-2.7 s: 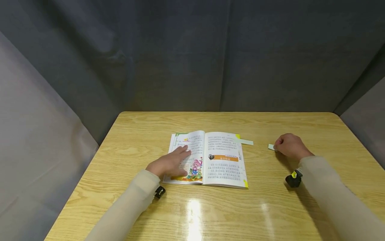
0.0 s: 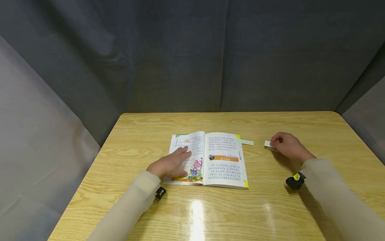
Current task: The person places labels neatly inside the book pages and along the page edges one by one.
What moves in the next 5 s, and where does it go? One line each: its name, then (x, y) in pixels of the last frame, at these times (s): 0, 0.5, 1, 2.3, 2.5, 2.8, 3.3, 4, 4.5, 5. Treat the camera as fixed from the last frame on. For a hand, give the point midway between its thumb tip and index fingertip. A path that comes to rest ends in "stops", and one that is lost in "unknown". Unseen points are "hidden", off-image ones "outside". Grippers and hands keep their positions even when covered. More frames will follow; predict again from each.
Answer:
pale green sticky label strip: (268, 144) (245, 152) (238, 157) stops
right hand: (273, 143) (251, 151) (244, 154) (243, 156) (243, 156) (244, 156) (243, 156) stops

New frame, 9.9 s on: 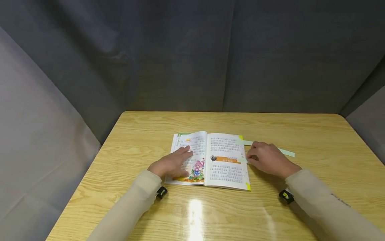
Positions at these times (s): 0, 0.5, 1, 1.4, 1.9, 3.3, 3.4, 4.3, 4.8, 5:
pale green sticky label strip: (287, 153) (287, 153) (287, 153) (287, 153) (277, 150) stops

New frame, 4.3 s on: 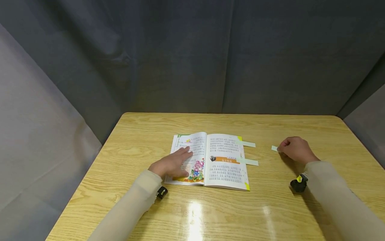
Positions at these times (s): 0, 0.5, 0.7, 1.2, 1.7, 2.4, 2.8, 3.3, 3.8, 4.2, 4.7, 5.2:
pale green sticky label strip: (275, 148) (275, 148) (275, 148) (276, 148) (276, 147) (276, 147) (277, 147) (277, 147) (277, 147) (277, 147) (276, 147) (256, 166)
right hand: (282, 149) (282, 149) (283, 149) (283, 149) (283, 149) (284, 149) (284, 148) (284, 148) (284, 148) (285, 148) (283, 148) (262, 163)

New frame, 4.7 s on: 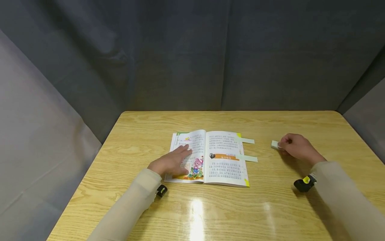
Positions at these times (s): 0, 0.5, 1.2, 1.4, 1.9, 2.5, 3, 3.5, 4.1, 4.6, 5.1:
pale green sticky label strip: (275, 144) (255, 162) (242, 176) stops
right hand: (282, 145) (262, 160) (248, 173) (248, 173) (248, 175) (248, 175) (248, 175) (248, 173) (245, 180) stops

